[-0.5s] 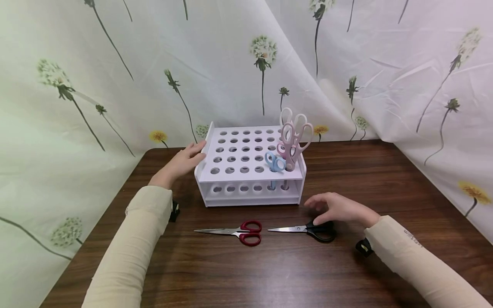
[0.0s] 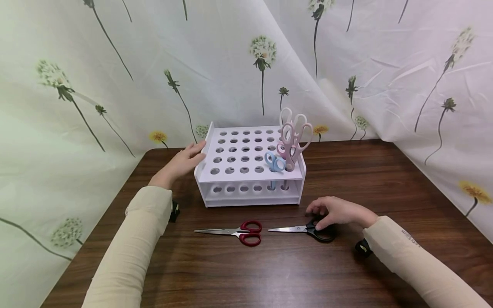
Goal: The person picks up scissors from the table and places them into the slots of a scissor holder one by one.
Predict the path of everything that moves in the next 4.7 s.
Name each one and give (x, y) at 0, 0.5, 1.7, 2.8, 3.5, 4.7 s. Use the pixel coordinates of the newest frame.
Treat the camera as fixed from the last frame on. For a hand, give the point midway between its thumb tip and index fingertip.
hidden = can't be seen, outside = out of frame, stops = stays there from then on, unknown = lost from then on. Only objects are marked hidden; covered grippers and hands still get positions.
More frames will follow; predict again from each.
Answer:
black-handled scissors: (307, 228) (307, 228) (308, 220) (302, 185) (299, 163) (290, 139)
right hand: (301, 220) (304, 225) (303, 221) (296, 186) (296, 160) (290, 130)

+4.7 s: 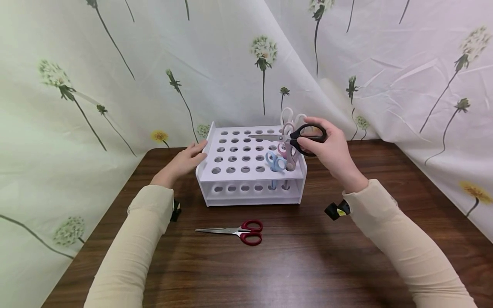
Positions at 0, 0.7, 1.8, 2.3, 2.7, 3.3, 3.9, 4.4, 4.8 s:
black-handled scissors: (290, 139) (286, 137) (285, 144) (281, 148) (278, 148) (272, 151) (269, 154) (263, 161) (264, 162)
right hand: (291, 129) (285, 126) (279, 128) (275, 132) (272, 136) (266, 141) (264, 142) (260, 146) (261, 147)

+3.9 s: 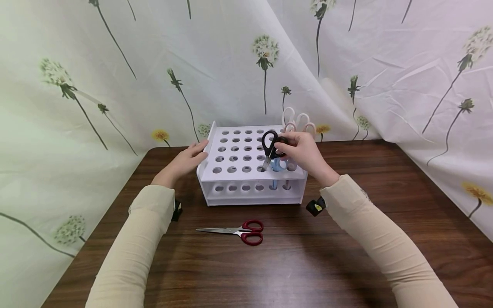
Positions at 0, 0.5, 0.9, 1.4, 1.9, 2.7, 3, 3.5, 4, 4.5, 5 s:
black-handled scissors: (270, 154) (264, 161) stops
right hand: (265, 142) (261, 146) (262, 147) (263, 148) (264, 147) (264, 147) (262, 150) (259, 157) (255, 167) (252, 178) (251, 183)

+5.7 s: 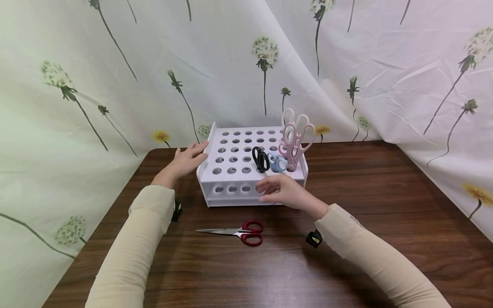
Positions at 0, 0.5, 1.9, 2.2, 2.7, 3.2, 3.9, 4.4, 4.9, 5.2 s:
red-handled scissors: (239, 232) (239, 232) (239, 232) (239, 232) (238, 233) (240, 234) (239, 230) (239, 220) (240, 211) (241, 206)
right hand: (248, 194) (244, 202) (240, 220) (240, 223) (240, 231) (244, 232) (238, 229) (239, 219) (241, 210) (242, 204)

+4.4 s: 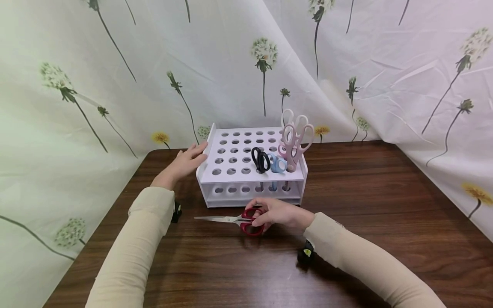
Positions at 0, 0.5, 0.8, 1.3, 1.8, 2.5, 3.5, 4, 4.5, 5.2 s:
red-handled scissors: (239, 220) (240, 211) (241, 206) (241, 198) (247, 177) (263, 153) (272, 146) (272, 144) (271, 144) (260, 146)
right hand: (239, 219) (241, 210) (242, 204) (243, 194) (250, 174) (267, 145) (278, 131) (276, 128) (273, 128) (257, 131)

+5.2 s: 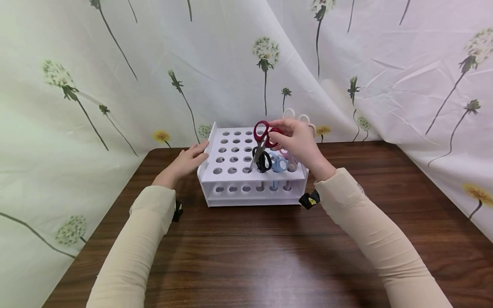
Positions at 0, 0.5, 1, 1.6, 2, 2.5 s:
red-handled scissors: (261, 145) (254, 149) (251, 155) (250, 159) (249, 162) (248, 164)
right hand: (259, 130) (250, 136) (246, 143) stops

